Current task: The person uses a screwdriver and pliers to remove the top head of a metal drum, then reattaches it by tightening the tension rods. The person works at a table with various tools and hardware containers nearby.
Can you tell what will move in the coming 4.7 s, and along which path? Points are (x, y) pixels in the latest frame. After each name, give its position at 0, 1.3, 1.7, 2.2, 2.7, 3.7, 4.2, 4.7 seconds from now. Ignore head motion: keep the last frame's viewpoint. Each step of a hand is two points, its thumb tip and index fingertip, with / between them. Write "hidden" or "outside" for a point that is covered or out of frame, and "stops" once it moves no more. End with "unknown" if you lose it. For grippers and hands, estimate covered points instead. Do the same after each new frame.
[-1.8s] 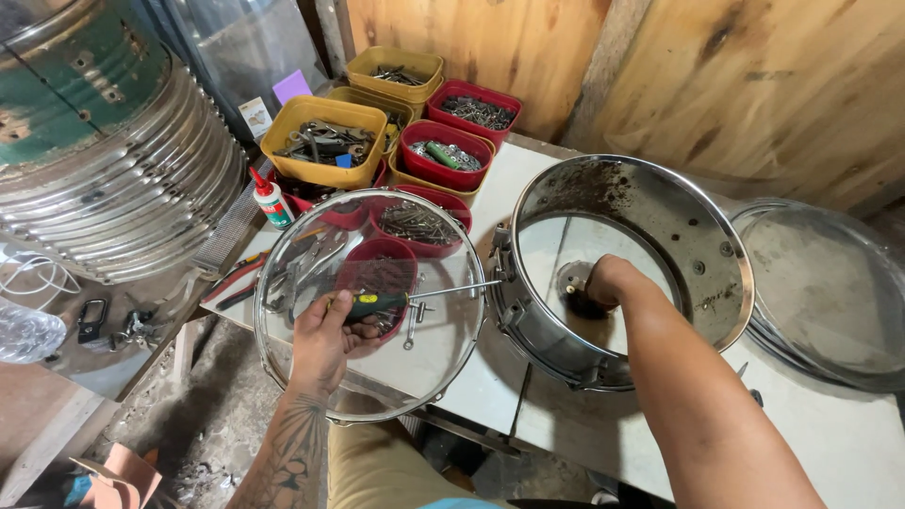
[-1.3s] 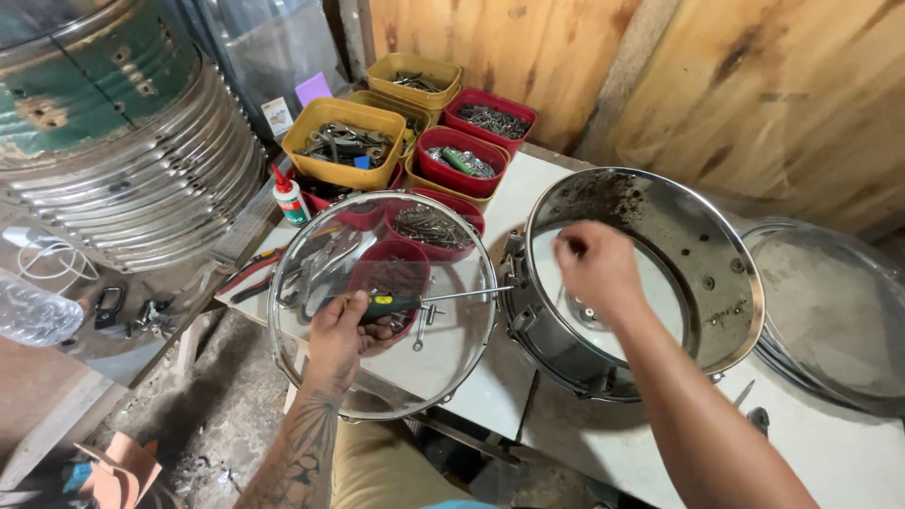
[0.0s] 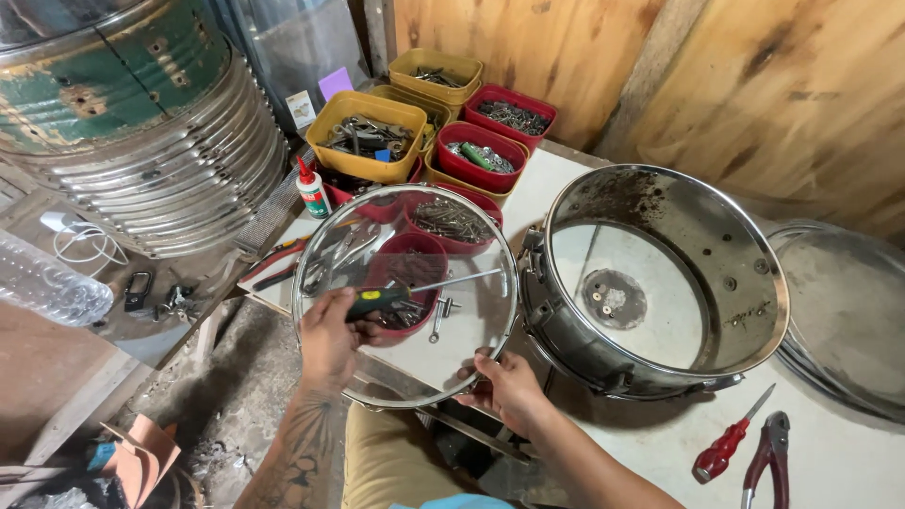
clear drum head with chrome hoop: (404, 296) (406, 294) (403, 295) (404, 294) (389, 291) (360, 263) (343, 248) (364, 243)
long screwdriver with green and yellow handle: (406, 291) (289, 260) (295, 283) stops
small chrome drum fitting: hidden hidden hidden hidden (523, 265) (525, 263) (522, 253) (539, 242)
left hand: (353, 294)/(355, 292) (260, 289)/(246, 276) (259, 364)/(300, 350) (340, 357)/(348, 353) (324, 361)/(314, 357) (295, 349)/(279, 336) (272, 335)/(263, 317) (280, 319)/(261, 321)
right hand: (477, 355)/(477, 359) (480, 353)/(477, 358) (477, 354)/(472, 360) (473, 380)/(493, 378) (539, 298)/(514, 237) (529, 293)/(514, 258) (516, 284)/(513, 243) (528, 272)/(527, 236)

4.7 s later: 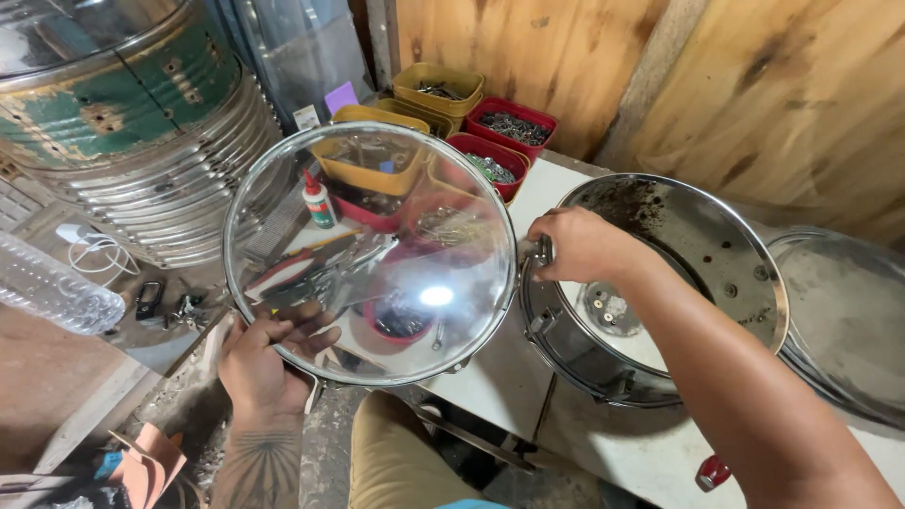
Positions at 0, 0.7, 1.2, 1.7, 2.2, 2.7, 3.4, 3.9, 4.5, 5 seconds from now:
clear drum head with chrome hoop: (371, 253) (462, 256) (479, 252) (496, 253) (499, 258) (498, 259) (496, 260) (498, 263) (493, 257) (491, 256)
small chrome drum fitting: (542, 250) (627, 257) (642, 261) (640, 267) (646, 269) (642, 269) (655, 272) (659, 269) (642, 275) hidden
left hand: (289, 327)/(272, 329) (381, 321)/(377, 314) (404, 317)/(393, 300) (420, 314)/(411, 296) (422, 317)/(416, 293) (420, 317)/(416, 294) (418, 318)/(412, 294) (419, 318)/(414, 291) (416, 312)/(414, 293) (415, 308)/(400, 308)
right hand: (531, 280)/(530, 245) (639, 259)/(625, 234) (652, 243)/(648, 247) (658, 245)/(641, 250) (653, 251)/(636, 249) (645, 255)/(641, 249) (657, 253)/(655, 250) (666, 258)/(662, 250) (648, 264)/(653, 260) (631, 283)/(626, 289)

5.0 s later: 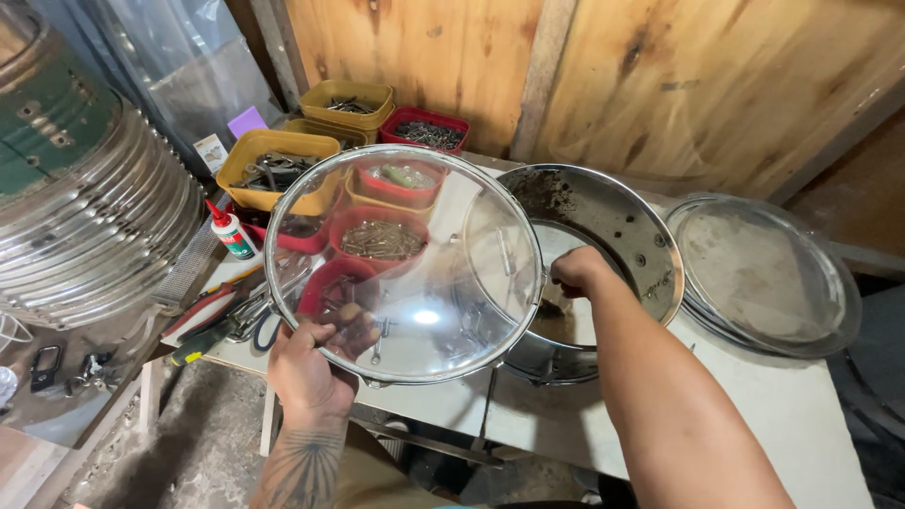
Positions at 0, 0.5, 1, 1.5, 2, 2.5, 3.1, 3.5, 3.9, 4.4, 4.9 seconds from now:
clear drum head with chrome hoop: (403, 263) (401, 263) (401, 264) (401, 263) (396, 244) (416, 223) (547, 166) (630, 147) (675, 157) (716, 164) (697, 185)
metal snare wire strip: hidden hidden hidden hidden hidden hidden hidden (363, 304) (360, 311) (328, 335) (286, 318)
left hand: (332, 326)/(315, 330) (329, 330)/(320, 314) (329, 329)/(320, 308) (325, 330)/(314, 327) (320, 313)/(294, 316) (401, 255)/(371, 242) (525, 299)/(472, 211) (433, 294)/(448, 253) (475, 276)/(471, 243) (443, 296)/(440, 271) (421, 278)/(422, 248)
right hand: (556, 269)/(553, 275) (535, 275)/(542, 276) (552, 245)/(550, 256) (544, 227)/(529, 238) (556, 228)/(538, 233) (513, 371)/(547, 288) (649, 317)/(662, 279) (718, 287)/(748, 272) (752, 293)/(793, 280) (773, 295)/(803, 284) (769, 283)/(798, 266)

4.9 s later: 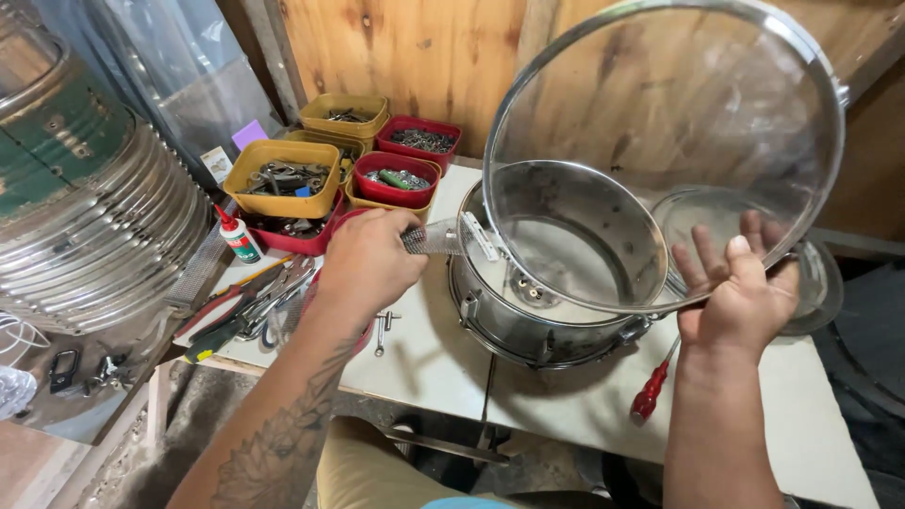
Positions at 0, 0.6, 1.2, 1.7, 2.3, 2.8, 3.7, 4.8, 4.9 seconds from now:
clear drum head with chrome hoop: (663, 156) (569, 225) (567, 237) stops
long screwdriver with green and yellow handle: (238, 327) (238, 327) (238, 327) (238, 327) (238, 327) (238, 327) (238, 327) (260, 333) (298, 348)
metal snare wire strip: (294, 304) (280, 277) (383, 138) (572, 118) (577, 192) (546, 225) stops
left hand: (419, 259)/(419, 232) (410, 239)/(416, 230) (506, 183)/(505, 189) (522, 194)/(550, 197) (580, 243)/(583, 241) (453, 244)/(462, 230) (320, 361)/(319, 358) (239, 361)/(234, 339) (267, 372)/(262, 353)
right hand: (738, 246)/(762, 229) (643, 256)/(647, 256) (649, 274)/(657, 284) (650, 279)/(686, 261) (706, 377)/(709, 372) (636, 382)/(655, 377) (501, 393)/(501, 399) (460, 321)/(464, 321) (460, 323)/(468, 311)

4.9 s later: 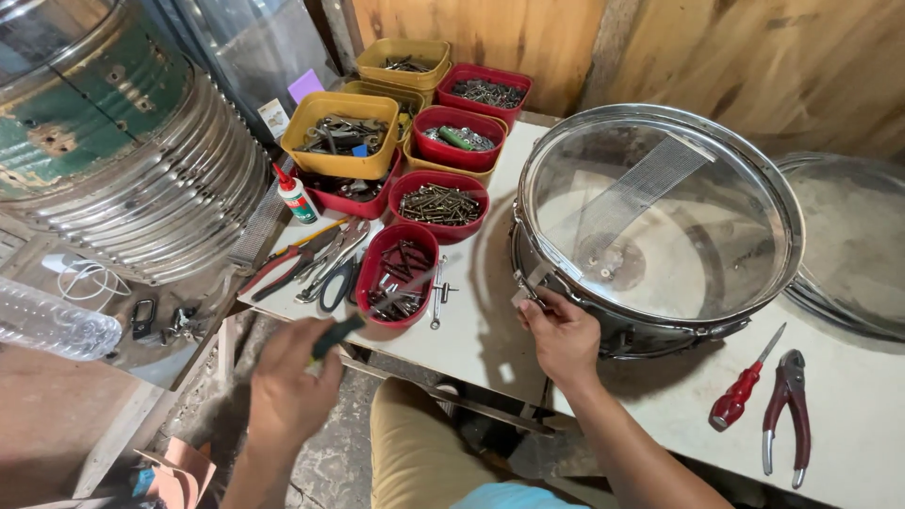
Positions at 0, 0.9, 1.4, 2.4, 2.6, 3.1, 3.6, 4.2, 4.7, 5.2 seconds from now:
long screwdriver with green and yellow handle: (361, 321) (434, 348) (441, 345) (442, 342) (443, 343) (441, 343) (443, 343) (449, 348) (445, 343) (444, 333)
left hand: (330, 344)/(325, 324) (398, 374)/(401, 349) (400, 369)/(412, 359) (407, 365)/(415, 360) (408, 366)/(414, 359) (408, 364)/(413, 358) (410, 369)/(415, 361) (415, 378)/(421, 372) (405, 370)/(415, 360) (402, 357)/(415, 343)

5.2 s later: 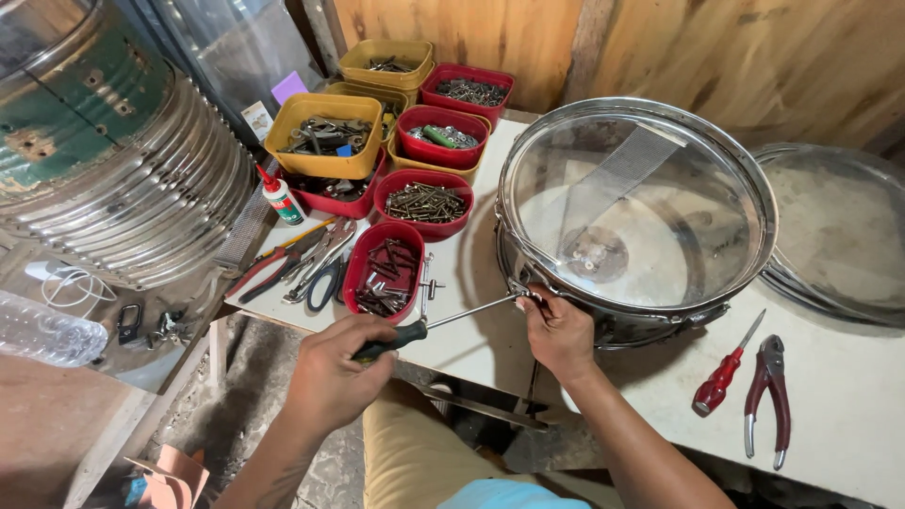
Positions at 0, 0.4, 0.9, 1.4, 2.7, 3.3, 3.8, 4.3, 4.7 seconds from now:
long screwdriver with green and yellow handle: (426, 327) (424, 323) (429, 319) (434, 328) (436, 362) (357, 337) (464, 287) (466, 267) (470, 275)
pliers with dark red handles: (768, 389) (768, 389) (768, 389) (768, 389) (768, 389) (768, 389) (774, 382) (800, 440) (613, 394)
left hand: (385, 352)/(397, 337) (388, 346)/(392, 327) (399, 344)/(402, 325) (403, 358)/(406, 349) (412, 397)/(414, 377) (367, 375)/(367, 356) (516, 308)/(489, 308) (521, 282)/(488, 289) (521, 303)/(496, 292)
right hand: (524, 302)/(531, 288) (524, 302)/(530, 289) (525, 303)/(530, 292) (530, 295)/(517, 296) (515, 313)/(517, 298) (668, 376)/(679, 377) (760, 403)/(779, 413) (767, 489)/(751, 450) (630, 440)/(598, 401)

